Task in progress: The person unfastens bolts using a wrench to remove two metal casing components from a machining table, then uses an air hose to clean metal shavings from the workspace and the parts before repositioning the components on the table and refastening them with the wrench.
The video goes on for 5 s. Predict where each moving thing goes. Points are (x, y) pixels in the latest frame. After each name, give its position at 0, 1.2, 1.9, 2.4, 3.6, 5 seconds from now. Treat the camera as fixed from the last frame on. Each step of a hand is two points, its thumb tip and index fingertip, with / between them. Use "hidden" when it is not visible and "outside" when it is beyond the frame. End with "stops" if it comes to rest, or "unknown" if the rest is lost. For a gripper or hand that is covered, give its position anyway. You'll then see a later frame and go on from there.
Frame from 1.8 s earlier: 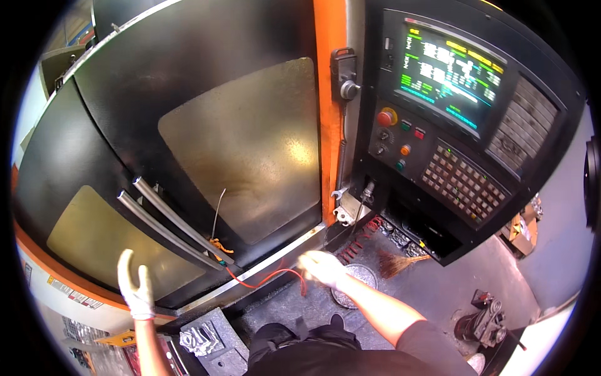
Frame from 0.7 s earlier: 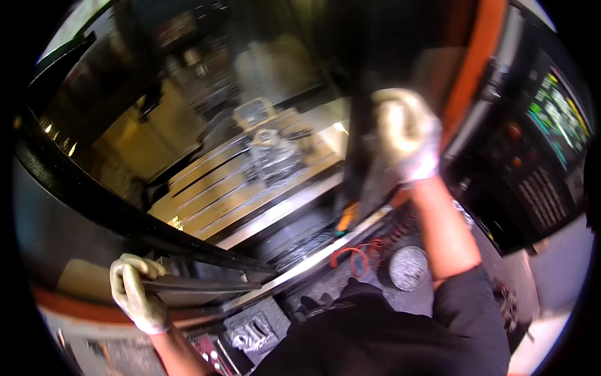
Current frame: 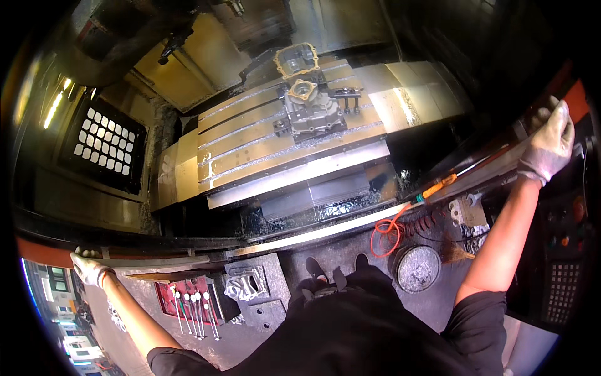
black sliding machine door with window: (117, 250) (137, 242) stops
black sliding machine door with window: (493, 150) (483, 166) stops
steel combination wrench: (472, 201) (463, 215) (261, 174) (247, 141) (298, 148) (334, 112)
left hand: (70, 252)/(75, 248) (247, 248)/(243, 241) (259, 165)/(267, 176) (268, 129)/(259, 137) (282, 135)/(294, 138) (314, 98)/(321, 89)
right hand: (555, 105)/(547, 99) (444, 216)/(442, 224) (297, 133)/(300, 127) (286, 103)/(288, 82) (287, 102)/(290, 81) (324, 108)/(319, 117)

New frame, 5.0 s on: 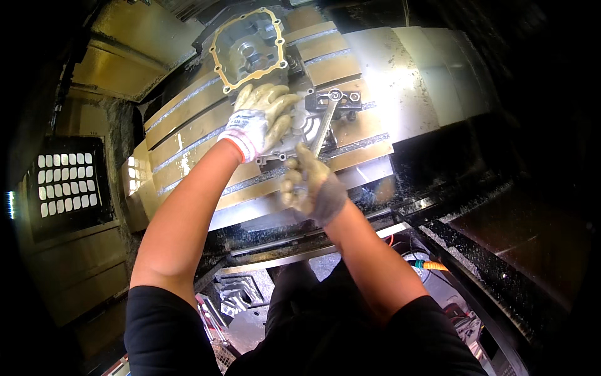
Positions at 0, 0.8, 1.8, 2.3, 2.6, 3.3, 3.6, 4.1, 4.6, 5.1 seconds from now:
steel combination wrench: (319, 141) (379, 124) (358, 49) (330, 54) (327, 52) outside (250, 39) (175, 120) (202, 85) (199, 102)
left hand: (284, 120)/(296, 98) (295, 117)/(301, 97) (230, 73)/(225, 78) (228, 75)/(220, 77) (229, 78)/(224, 80) (238, 72)/(231, 74) (239, 57)/(216, 50) (183, 123)/(182, 123) (201, 87)/(202, 84) (203, 110)/(204, 111)
right hand: (301, 142)/(293, 162) (412, 139)/(410, 149) (393, 36)/(390, 43) (360, 56)/(358, 62) (371, 27)/(359, 32) outside (280, 37)/(283, 37) (303, 35)/(323, 34) (292, 38)/(311, 44) (295, 36)/(315, 37)

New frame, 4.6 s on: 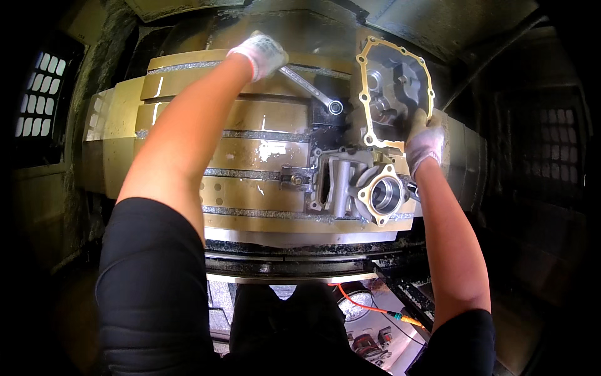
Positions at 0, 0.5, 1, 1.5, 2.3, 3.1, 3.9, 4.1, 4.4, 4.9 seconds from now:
steel combination wrench: (297, 79) (287, 97) (324, 149) (282, 118) (322, 145) (244, 174) stops
left hand: (269, 66)/(271, 63) (260, 99)/(256, 99) (328, 168)/(316, 172) (266, 130)/(254, 126) (318, 173)/(305, 180) (287, 181)/(289, 161) (276, 184)/(284, 158) (372, 212)/(385, 186) (391, 210)/(409, 193) (388, 208)/(407, 193)
right hand: (420, 109)/(421, 120) (423, 109)/(428, 116) (422, 102)/(426, 108) (417, 105)/(421, 110) (419, 107)/(424, 113) (420, 171)/(426, 169) (414, 193)/(419, 178) (417, 157)/(422, 139) (392, 124)/(393, 111) (397, 131)/(397, 112)

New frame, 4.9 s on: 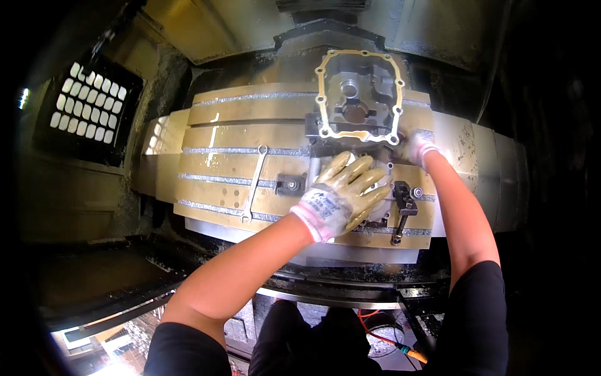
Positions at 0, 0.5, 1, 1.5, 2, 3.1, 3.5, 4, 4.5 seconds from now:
metal casing with round flanged bore: (357, 193) (357, 193) (357, 193) (357, 193) (347, 186) (222, 291) (312, 374) (373, 344) (378, 335)
black slotted clamp with nut: (314, 126) (314, 126) (316, 130) (305, 135) stops
left hand: (364, 207)/(383, 189) (320, 166)/(316, 134) (306, 147)/(306, 120) (248, 204)/(245, 208) (232, 350)/(227, 349) (233, 294)/(226, 300) (291, 371)/(290, 371) (200, 323)/(196, 316) (189, 330)/(190, 336)
right hand: (396, 140)/(394, 121) (366, 106)/(375, 85) (367, 106)/(374, 91) (366, 104)/(376, 87) (371, 159)/(378, 174) (314, 345)/(320, 335) outside (384, 353)/(378, 347) (362, 355)/(368, 348)

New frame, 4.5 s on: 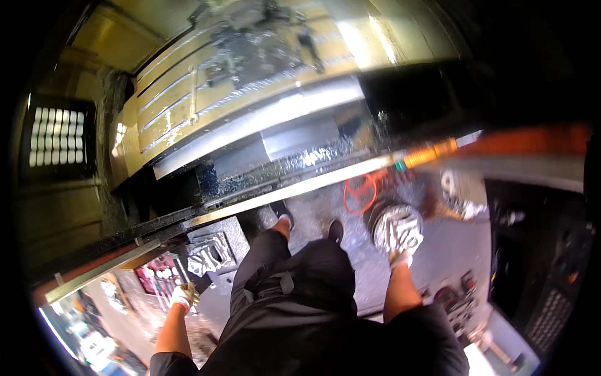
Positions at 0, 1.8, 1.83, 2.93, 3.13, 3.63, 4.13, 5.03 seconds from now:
metal casing with wide open rim: (214, 9) (306, 93) (320, 94) (298, 126) (308, 141) (289, 153) (272, 159) (272, 159)
shiny metal casing with round bore: (208, 254) (208, 254) (208, 254) (208, 254) (208, 254) (208, 254) (208, 254) (238, 255)
left hand: (192, 282)/(196, 291) (215, 98)/(241, 87) (240, 86)/(258, 78) (226, 195)/(224, 190) (213, 295)/(221, 298) (286, 358)/(296, 360) (226, 281)/(233, 284) (203, 292)/(204, 283)
right hand: (391, 257)/(394, 248) (308, 88)/(326, 55) (335, 93)/(359, 62) (331, 151)/(327, 154) (331, 152)/(332, 152) (309, 171)/(308, 170) (332, 163)/(339, 153) (211, 286)/(219, 273)

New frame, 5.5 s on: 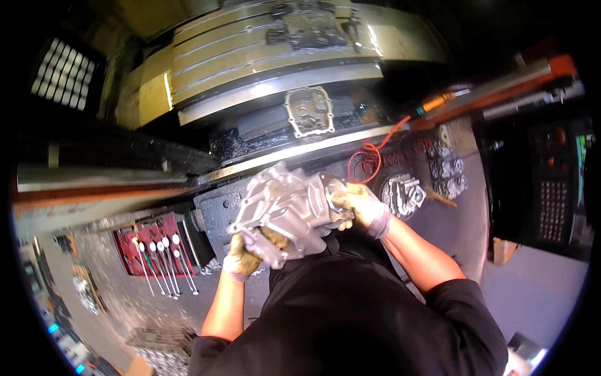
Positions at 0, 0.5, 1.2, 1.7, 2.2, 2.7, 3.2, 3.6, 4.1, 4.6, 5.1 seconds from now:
shiny metal casing with round bore: (286, 214) (264, 213) (299, 222) (284, 216) (288, 215) (235, 273) (252, 305) (248, 290) (254, 297) (270, 309) (273, 309)
orange air gun with red hose: (436, 102) (436, 102) (441, 99) (355, 214) (358, 223) (358, 127) (394, 128) (391, 77) (390, 20) outside (380, 12)
left hand: (239, 229)/(264, 225) (308, 172)/(325, 188) (324, 209)/(334, 213) (325, 209)/(327, 201) (281, 215)/(301, 214) (223, 275)/(230, 281) (235, 304)/(243, 302) (233, 299)/(239, 292) (240, 308)/(244, 298) (258, 314)/(262, 302) (257, 311)/(260, 300)
right hand: (331, 198)/(327, 200) (381, 173)/(374, 181) (398, 103)/(396, 109) (350, 217)/(350, 210) (343, 198)/(354, 171) (343, 118)/(348, 123) (384, 119)/(382, 130) (369, 84)/(366, 95) (360, 44)/(355, 57) outside/(350, 5) (368, 27)/(360, 42)

